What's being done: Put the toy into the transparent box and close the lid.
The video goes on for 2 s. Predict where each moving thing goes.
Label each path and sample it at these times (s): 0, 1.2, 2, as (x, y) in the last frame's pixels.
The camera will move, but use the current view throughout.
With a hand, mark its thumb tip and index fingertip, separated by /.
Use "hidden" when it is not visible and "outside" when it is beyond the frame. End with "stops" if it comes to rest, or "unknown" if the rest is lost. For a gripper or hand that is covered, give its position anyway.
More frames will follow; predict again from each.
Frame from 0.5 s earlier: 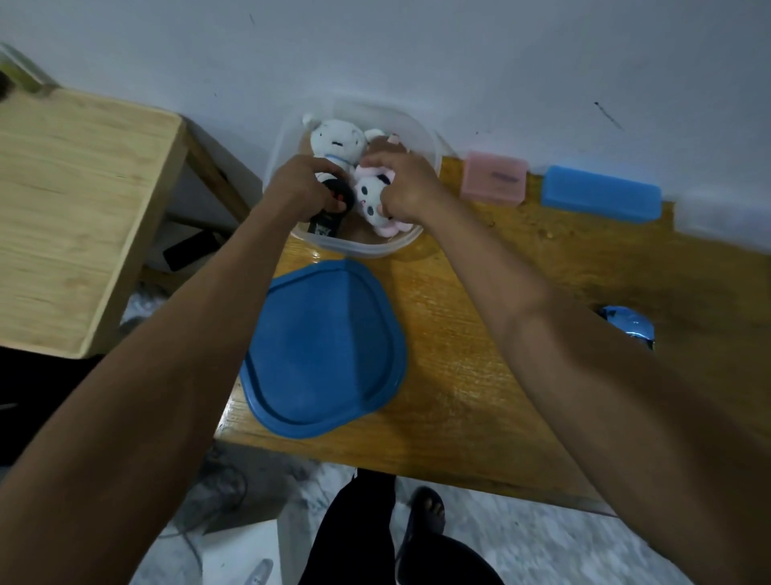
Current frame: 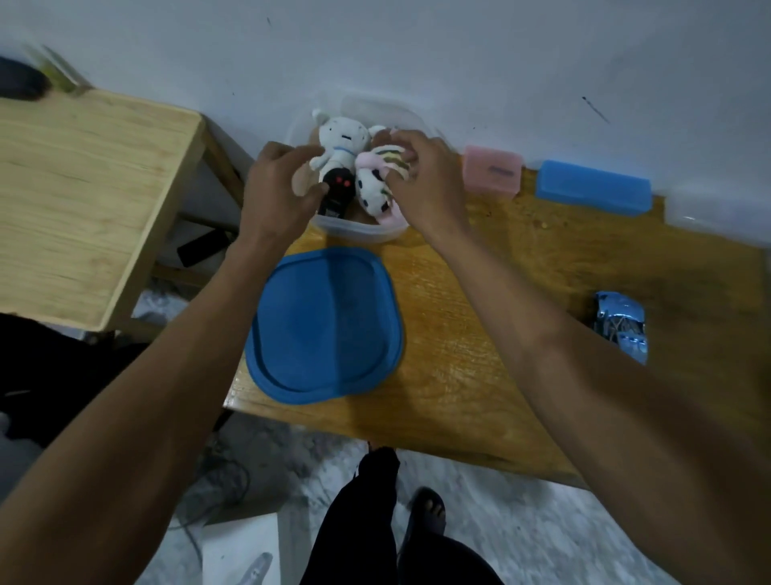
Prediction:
blue plastic lid: (323, 326) (342, 281) (363, 158)
left hand: (326, 187)/(320, 153) (334, 311)/(262, 257) (351, 167)/(300, 121)
right hand: (385, 168)/(388, 139) (373, 299)/(422, 239) (380, 173)/(436, 129)

